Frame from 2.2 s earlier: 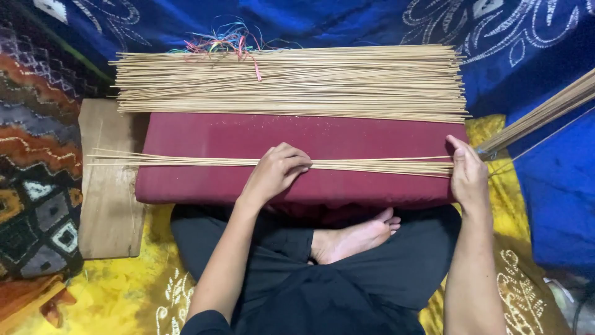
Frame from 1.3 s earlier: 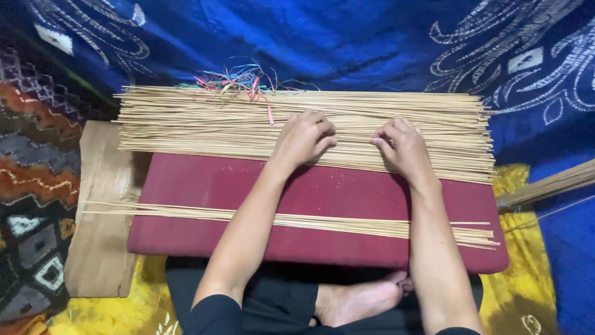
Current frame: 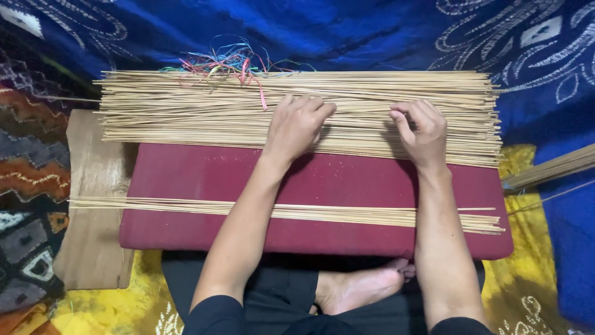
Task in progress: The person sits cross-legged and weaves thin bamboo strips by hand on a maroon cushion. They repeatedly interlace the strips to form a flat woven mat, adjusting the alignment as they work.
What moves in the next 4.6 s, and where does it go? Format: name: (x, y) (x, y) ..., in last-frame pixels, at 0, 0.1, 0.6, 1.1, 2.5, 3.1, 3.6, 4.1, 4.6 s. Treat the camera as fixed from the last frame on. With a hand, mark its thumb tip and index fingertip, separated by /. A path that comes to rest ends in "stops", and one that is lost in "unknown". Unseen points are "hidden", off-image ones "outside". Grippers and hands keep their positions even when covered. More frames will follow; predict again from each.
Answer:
thin bamboo strip: (246, 107) (216, 91) (181, 107) (191, 136) (301, 116) (347, 112) (359, 116) (378, 125) (396, 132)
left hand: (324, 115)/(330, 113) (289, 99)/(296, 96) (344, 123)/(344, 120) (319, 115)/(327, 114) (325, 119)/(336, 119) (311, 115)/(325, 111) (317, 117)/(328, 115) (319, 116)/(332, 116) (317, 121)/(332, 119)
right hand: (390, 110)/(390, 108) (402, 106)/(404, 104) (366, 124)/(364, 126) (371, 120)/(372, 122) (372, 121)/(365, 119) (385, 119)/(382, 117) (371, 123)/(368, 120) (364, 130)/(357, 126) (370, 131)/(361, 127)

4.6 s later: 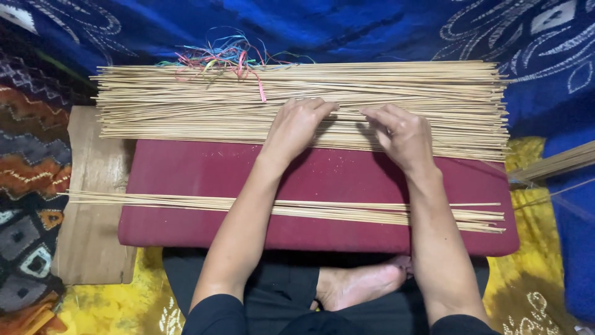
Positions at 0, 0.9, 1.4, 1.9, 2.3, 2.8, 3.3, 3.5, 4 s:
thin bamboo strip: (400, 123) (415, 129) (425, 120) (436, 130) (433, 126) (416, 119) (396, 123) (391, 113) (372, 112)
left hand: (318, 112)/(334, 110) (303, 119)/(328, 105) (307, 117)/(323, 107) (317, 115)/(329, 121) (322, 118)/(331, 120) (315, 115)/(327, 123) (324, 127)/(332, 130) (312, 113)/(320, 113) (317, 114)/(325, 114)
right hand: (372, 122)/(363, 118) (375, 117)/(366, 112) (384, 113)/(373, 107) (371, 119)/(360, 120) (369, 122)/(360, 121) (367, 122)/(357, 123) (365, 126)/(354, 127) (374, 119)/(366, 116) (375, 120)/(370, 117)

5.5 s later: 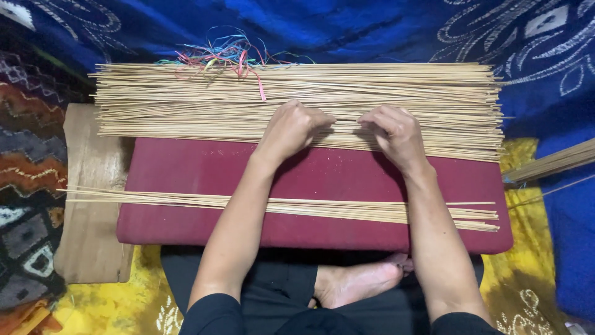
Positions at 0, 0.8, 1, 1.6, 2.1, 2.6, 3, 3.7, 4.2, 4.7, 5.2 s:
thin bamboo strip: (311, 119) (284, 112) (252, 104) (221, 102) (204, 111) (194, 118) (179, 119) (175, 115) (231, 104) (273, 186) hidden
left hand: (322, 124)/(330, 128) (320, 119)/(326, 117) (313, 120)/(328, 126) (304, 111)/(317, 115) (313, 116)/(323, 117) (322, 122)/(328, 125) (332, 128)/(334, 131) (337, 119)/(339, 115) (291, 108)/(290, 104) (284, 201)/(288, 185) (294, 206)/(298, 202)
right hand: (368, 123)/(361, 125) (373, 119)/(370, 117) (362, 126)/(359, 125) (373, 120)/(370, 115) (370, 118)/(367, 119) (364, 122)/(362, 122) (358, 124)/(353, 125) (365, 120)/(359, 121) (453, 112)/(445, 110) (427, 195)/(422, 183) (411, 206)/(412, 198)

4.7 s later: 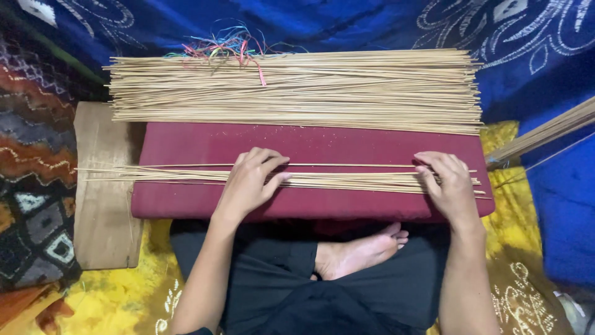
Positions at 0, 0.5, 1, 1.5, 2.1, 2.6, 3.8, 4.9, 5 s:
thin bamboo strip: hidden hidden hidden (215, 85) (192, 110) (202, 128) (280, 102) (365, 95) (374, 90)
left hand: (285, 178)/(288, 163) (295, 182)/(298, 178) (321, 105)/(322, 101) (304, 93)/(313, 93) (330, 107)/(327, 109) (310, 101)/(316, 103) (304, 100)/(310, 100) (304, 101)/(318, 96) (298, 99)/(311, 95)
right hand: (418, 168)/(413, 157) (404, 181)/(404, 172) (372, 103)/(371, 97) (371, 92)/(376, 92) (355, 108)/(350, 106) (358, 104)/(358, 105) (365, 102)/(360, 100) (364, 101)/(354, 98) (375, 94)/(368, 91)

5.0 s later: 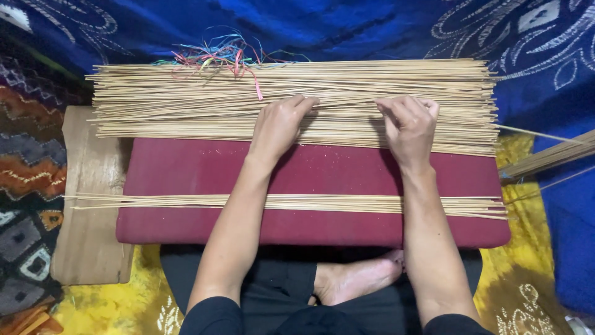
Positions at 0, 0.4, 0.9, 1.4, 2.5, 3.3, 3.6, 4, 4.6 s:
thin bamboo strip: (381, 102) (382, 104) (393, 115) (398, 131) (412, 124) (420, 137) (421, 140) (407, 129) (376, 118)
left hand: (300, 110)/(314, 106) (302, 107)/(313, 105) (304, 111)/(319, 108) (309, 116)/(326, 113) (305, 111)/(323, 107) (302, 110)/(312, 113) (312, 116)/(322, 122) (309, 122)/(323, 127) (290, 109)/(304, 112)
right hand: (382, 106)/(375, 103) (379, 109)/(372, 105) (365, 116)/(359, 109) (351, 126)/(344, 119) (372, 114)/(363, 107) (364, 122)/(359, 119) (350, 127)/(344, 126) (355, 128)/(347, 128) (370, 120)/(365, 119)

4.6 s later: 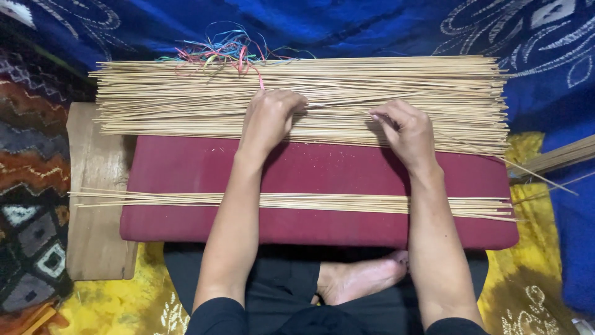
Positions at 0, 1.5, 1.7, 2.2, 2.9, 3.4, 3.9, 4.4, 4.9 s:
thin bamboo strip: (381, 115) (313, 112) (298, 106) (252, 109) (218, 122) (198, 125) (197, 124) (194, 123) (191, 133)
left hand: (294, 106)/(308, 109) (320, 119)/(331, 123) (303, 108)/(314, 114) (305, 111)/(315, 114) (321, 125)/(332, 127) (324, 122)/(327, 127) (318, 120)/(320, 120) (317, 120)/(323, 122) (326, 126)/(331, 124)
right hand: (375, 117)/(370, 116) (372, 117)/(368, 120) (377, 113)/(372, 112) (374, 115)/(370, 115) (365, 123)/(358, 122) (361, 121)/(357, 121) (370, 116)/(366, 117) (372, 112)/(365, 117) (358, 119)/(352, 122)

